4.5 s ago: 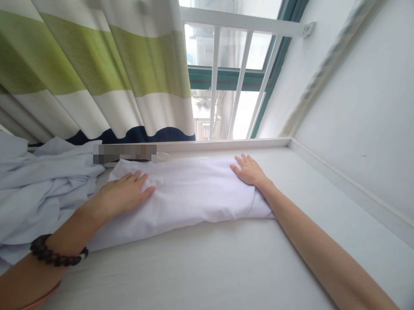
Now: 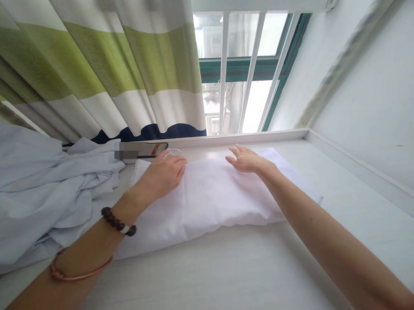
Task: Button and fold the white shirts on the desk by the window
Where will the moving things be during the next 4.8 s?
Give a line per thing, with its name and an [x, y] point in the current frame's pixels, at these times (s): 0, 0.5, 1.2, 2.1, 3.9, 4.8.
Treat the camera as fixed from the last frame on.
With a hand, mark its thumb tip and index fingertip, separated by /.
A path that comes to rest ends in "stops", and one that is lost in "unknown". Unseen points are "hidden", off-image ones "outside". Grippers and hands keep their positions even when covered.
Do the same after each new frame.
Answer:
white folded shirt: [207, 196] [207, 196] [214, 194] [219, 200] hidden [224, 189]
left hand: [184, 168]/[187, 165] [177, 176]/[174, 165] [200, 229]/[201, 221] [211, 202]/[214, 187] unknown
right hand: [229, 161]/[234, 152] [258, 157]/[260, 152] [231, 192]/[238, 188] [227, 184]/[227, 170] unknown

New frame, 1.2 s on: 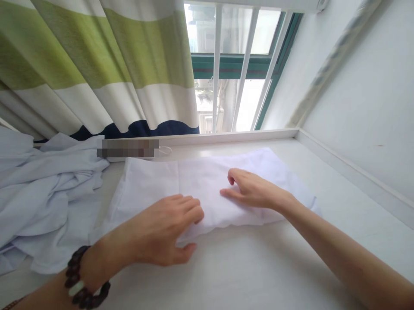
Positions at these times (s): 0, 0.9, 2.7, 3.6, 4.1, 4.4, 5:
white folded shirt: [206, 195] [211, 201] hidden [214, 189] stops
left hand: [189, 232]/[191, 223] [202, 203]/[206, 187] unknown
right hand: [223, 192]/[230, 188] [218, 184]/[219, 170] unknown

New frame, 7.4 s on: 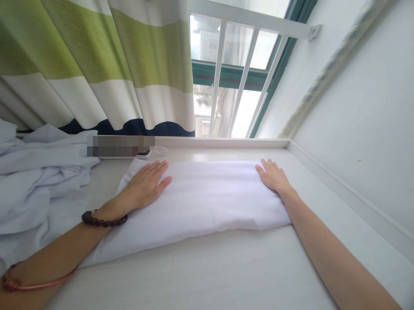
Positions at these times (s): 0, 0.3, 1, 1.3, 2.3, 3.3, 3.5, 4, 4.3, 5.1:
white folded shirt: [202, 199] [202, 199] [195, 200] [192, 200] [197, 200] [209, 193] [209, 192] [207, 193] [208, 193] [206, 186]
left hand: [170, 178]/[167, 165] [162, 179]/[158, 166] [191, 231]/[198, 238] [192, 235]/[187, 245] [159, 191]/[150, 173] [175, 187]/[163, 166] [174, 186]/[162, 166] [170, 186]/[170, 167] [172, 191]/[170, 172] [163, 175]/[166, 166]
right hand: [257, 165]/[262, 160] [248, 164]/[256, 157] [228, 191]/[231, 174] [245, 179]/[248, 168] [263, 184]/[270, 184] [301, 161]/[287, 168] [293, 167]/[285, 172] [296, 164]/[300, 164] [285, 167]/[285, 165] [275, 148]/[280, 131]

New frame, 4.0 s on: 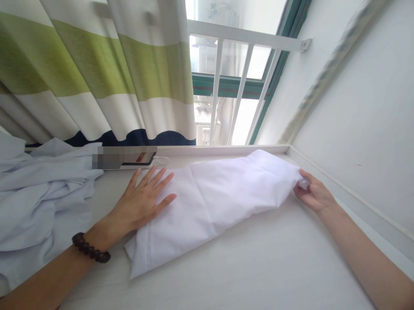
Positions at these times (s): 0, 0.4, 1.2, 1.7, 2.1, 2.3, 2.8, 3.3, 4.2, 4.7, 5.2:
white folded shirt: [210, 201] [211, 201] [210, 196] [180, 204] [182, 204] [183, 204] [185, 204] [193, 212] [193, 208] [198, 207] [199, 216]
left hand: [173, 195]/[172, 176] [175, 200]/[173, 181] [166, 184]/[169, 175] [158, 176]/[164, 183] [166, 182]/[167, 182] [169, 185]/[168, 185] [159, 172]/[167, 170] [163, 184]/[177, 171] [168, 194]/[156, 168] [164, 179]/[162, 180] [173, 203]/[179, 183]
right hand: [297, 170]/[301, 170] [286, 174]/[286, 171] [276, 155]/[280, 139] [156, 230]/[141, 217] [160, 230]/[149, 217] [169, 230]/[157, 211] [225, 197]/[232, 170] [234, 190]/[232, 180] [244, 193]/[236, 176] [246, 188]/[237, 184] [242, 187]/[235, 187]

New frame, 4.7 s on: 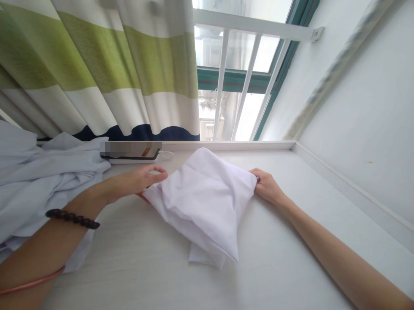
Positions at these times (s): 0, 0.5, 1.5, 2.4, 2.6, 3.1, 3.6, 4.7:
white folded shirt: [203, 200] [204, 210] [218, 196] [225, 200] [226, 202] [220, 204] [205, 221] [212, 188]
left hand: [170, 173]/[168, 174] [179, 195]/[184, 177] [177, 195]/[184, 193] [182, 214]/[192, 223] [193, 229]/[200, 222] [209, 242]/[206, 248] [216, 185]/[214, 169] [202, 227]/[203, 240]
right hand: [251, 183]/[241, 179] [246, 181]/[239, 182] [255, 174]/[248, 172] [251, 175]/[243, 165] [253, 175]/[243, 166] [252, 177]/[241, 168] [244, 177]/[235, 177] [260, 177]/[262, 181]

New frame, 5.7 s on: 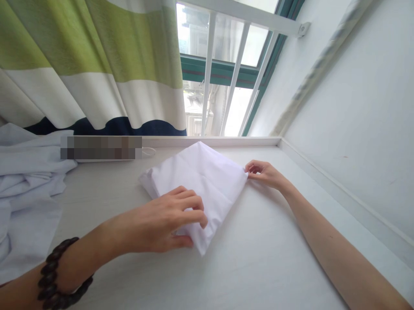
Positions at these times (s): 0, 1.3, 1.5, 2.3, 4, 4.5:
white folded shirt: [197, 189] [191, 236] [191, 235] [194, 234] [195, 248] [195, 249]
left hand: [195, 240]/[200, 239] [179, 189]/[183, 174] [172, 174]/[170, 167] [175, 182]/[178, 173] [166, 178]/[171, 171] [172, 175]/[174, 176]
right hand: [244, 175]/[247, 174] [226, 180]/[232, 186] [226, 168]/[228, 170] [231, 173]/[233, 177] [233, 177]/[234, 181] [233, 178]/[234, 182]

